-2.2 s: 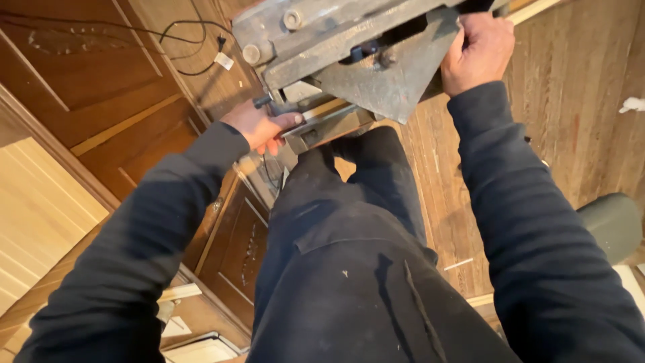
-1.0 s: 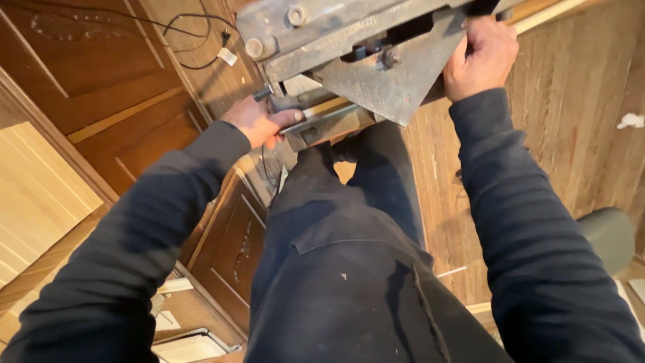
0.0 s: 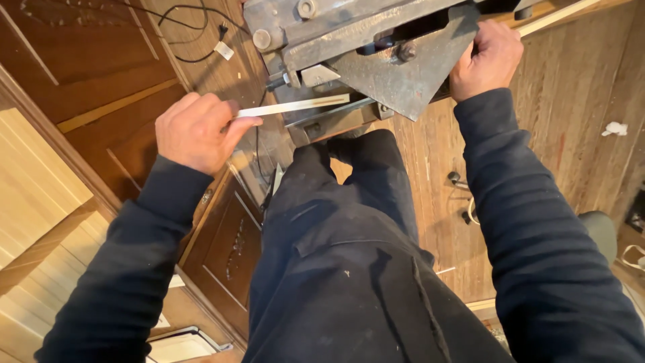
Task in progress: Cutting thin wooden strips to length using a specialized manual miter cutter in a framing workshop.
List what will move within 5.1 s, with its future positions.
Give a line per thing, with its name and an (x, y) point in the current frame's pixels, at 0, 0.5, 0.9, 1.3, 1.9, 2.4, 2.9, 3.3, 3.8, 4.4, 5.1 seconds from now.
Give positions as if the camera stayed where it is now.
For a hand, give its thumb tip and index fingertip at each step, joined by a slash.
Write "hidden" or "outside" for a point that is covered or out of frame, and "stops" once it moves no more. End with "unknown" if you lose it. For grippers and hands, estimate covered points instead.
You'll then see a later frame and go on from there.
short wooden strip: (282, 107) (296, 102) (312, 106) (315, 108) (315, 107) (314, 104) (309, 110) (285, 116) (271, 116) (273, 166) (403, 200)
long wooden strip: (554, 16) (550, 17) (550, 16) (552, 17) (540, 21) (531, 19) (537, 18) (536, 20) (542, 18) (587, 0) outside
left hand: (260, 121)/(233, 120) (268, 114)/(247, 119) (287, 113)/(270, 129) (295, 112)/(274, 132) (298, 111)/(280, 132) (298, 112)/(278, 129) (287, 115)/(269, 133) (262, 138)/(243, 141) (239, 137)/(227, 117) (243, 183)/(233, 168) (382, 215)/(370, 213)
right hand: (459, 30)/(469, 49) (460, 31)/(470, 49) (459, 28)/(471, 49) (458, 29)/(470, 48) (462, 36)/(465, 34) (459, 33)/(463, 33) (457, 28)/(466, 48) (463, 36)/(465, 34) (466, 35)/(472, 23) (464, 28)/(470, 24) (479, 55)/(488, 53)

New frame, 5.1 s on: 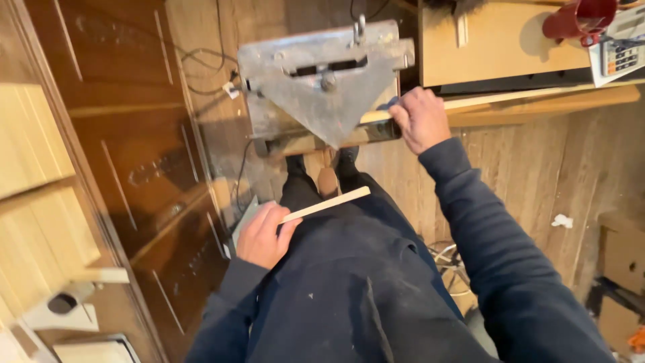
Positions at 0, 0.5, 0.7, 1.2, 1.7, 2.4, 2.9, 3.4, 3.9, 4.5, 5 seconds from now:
short wooden strip: (317, 207) (385, 268) (372, 273) (393, 217) (412, 180) (431, 133) (422, 130) (418, 124) (413, 117) stops
long wooden strip: (504, 97) (537, 126) (530, 147) (497, 154) (541, 124) (574, 82) (571, 73) (567, 67) (586, 73) stops
left hand: (298, 217)/(288, 213) (362, 245)/(332, 256) (350, 249)/(327, 253) (364, 206)/(363, 204) (386, 176)/(369, 186) (400, 127)/(398, 101) (391, 128)/(388, 118) (391, 129)/(386, 120) (388, 119)/(383, 109) (386, 114)/(383, 107) (383, 120)/(382, 111)
right hand: (391, 108)/(399, 109) (410, 154)/(425, 141) (407, 171)/(421, 160) (392, 192)/(402, 180) (438, 152)/(445, 149) (431, 104)/(439, 111) (431, 108)/(432, 111) (425, 101)/(418, 98) (422, 106)/(414, 107) (416, 104)/(414, 116) (411, 102)/(420, 118)

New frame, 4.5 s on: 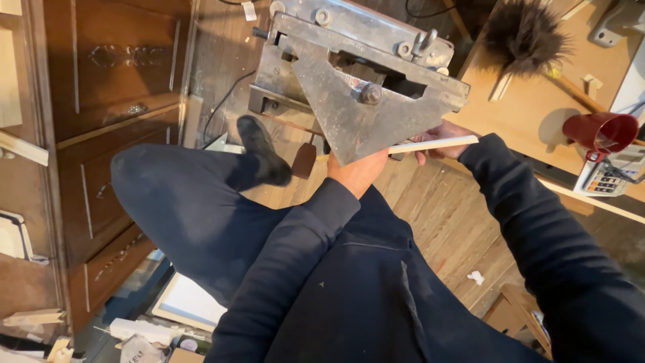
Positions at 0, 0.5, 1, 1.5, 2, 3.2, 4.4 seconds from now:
short wooden strip: (403, 148) (404, 150) (402, 152) (401, 148) (405, 147) (274, 226) (221, 182)
long wooden strip: (569, 193) (570, 190) (568, 194) (570, 200) (574, 199) (494, 236) (365, 258)
left hand: (383, 139)/(384, 130) (378, 142)/(381, 132) (381, 141)/(378, 141) (384, 141)/(379, 138) (382, 138)/(380, 130) (275, 208)/(273, 201) (236, 204)/(250, 195)
right hand: (415, 137)/(408, 147) (412, 134)/(412, 152) (411, 132)/(412, 153) (408, 131)/(410, 153) (409, 131)/(410, 154) (411, 199)/(412, 195) (252, 212)/(256, 201)

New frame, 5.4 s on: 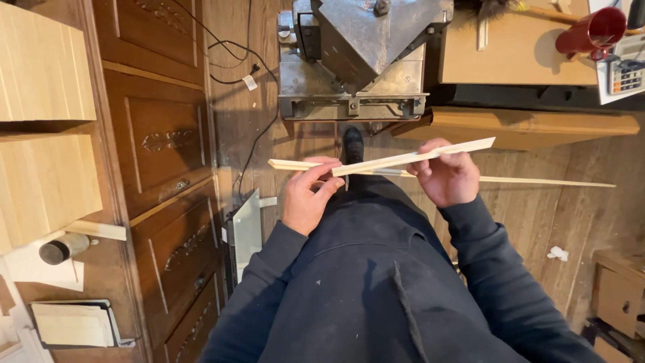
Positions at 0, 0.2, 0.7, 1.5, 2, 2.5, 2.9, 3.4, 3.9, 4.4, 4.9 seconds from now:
short wooden strip: (413, 156) (409, 158) (396, 156) (417, 96) (440, 89) (444, 90) (443, 90) (442, 90) (433, 92) (428, 90) (426, 92)
long wooden strip: (484, 178) (481, 175) (445, 167) (482, 149) (483, 139) (477, 143) (470, 143) (465, 141) (461, 146) (465, 139) (466, 141)
left hand: (337, 181)/(337, 166) (336, 178)/(337, 166) (326, 168)/(330, 162) (367, 157)/(365, 148) (455, 142)/(456, 106) (446, 133)/(440, 95) (445, 128)/(437, 94) (448, 127)/(439, 81) (447, 126)/(438, 84) stops
right hand: (448, 154)/(426, 150) (444, 156)/(422, 152) (444, 145)/(445, 132) (458, 90)/(456, 92) (455, 85)/(455, 88) (451, 87)/(450, 91) (448, 89)/(443, 93) (444, 90)/(443, 98) (442, 90)/(443, 98) (443, 92)/(445, 100) (442, 91)/(449, 103)

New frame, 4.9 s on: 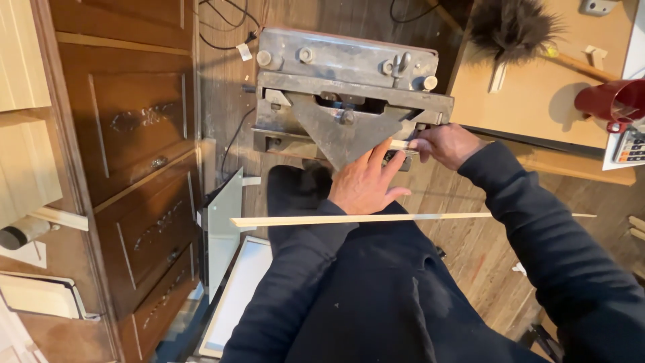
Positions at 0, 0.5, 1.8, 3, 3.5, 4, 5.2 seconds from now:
short wooden strip: (395, 144) (405, 146) (452, 138) (394, 143) stops
long wooden strip: (418, 217) (420, 214) (439, 216) (424, 218) stops
right hand: (414, 142)/(421, 153) (415, 142)/(414, 145) (481, 155)/(487, 147) (409, 143)/(413, 148) stops

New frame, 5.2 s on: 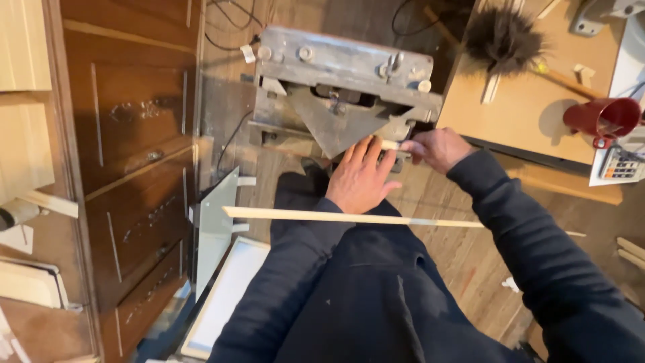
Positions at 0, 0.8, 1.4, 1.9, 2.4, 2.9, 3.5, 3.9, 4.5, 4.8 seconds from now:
short wooden strip: (388, 145) (398, 146) (396, 145) (389, 143) (389, 144) (388, 140) (389, 142) (387, 143) (402, 149) (409, 142)
right hand: (406, 145)/(414, 153) (419, 148)/(425, 153) (410, 146)/(413, 148) (413, 144)/(416, 150) (414, 147)/(420, 155) (412, 144)/(420, 156) (409, 143)/(418, 155) (409, 144)/(416, 154) (425, 152)/(429, 154) (430, 155)/(432, 143)

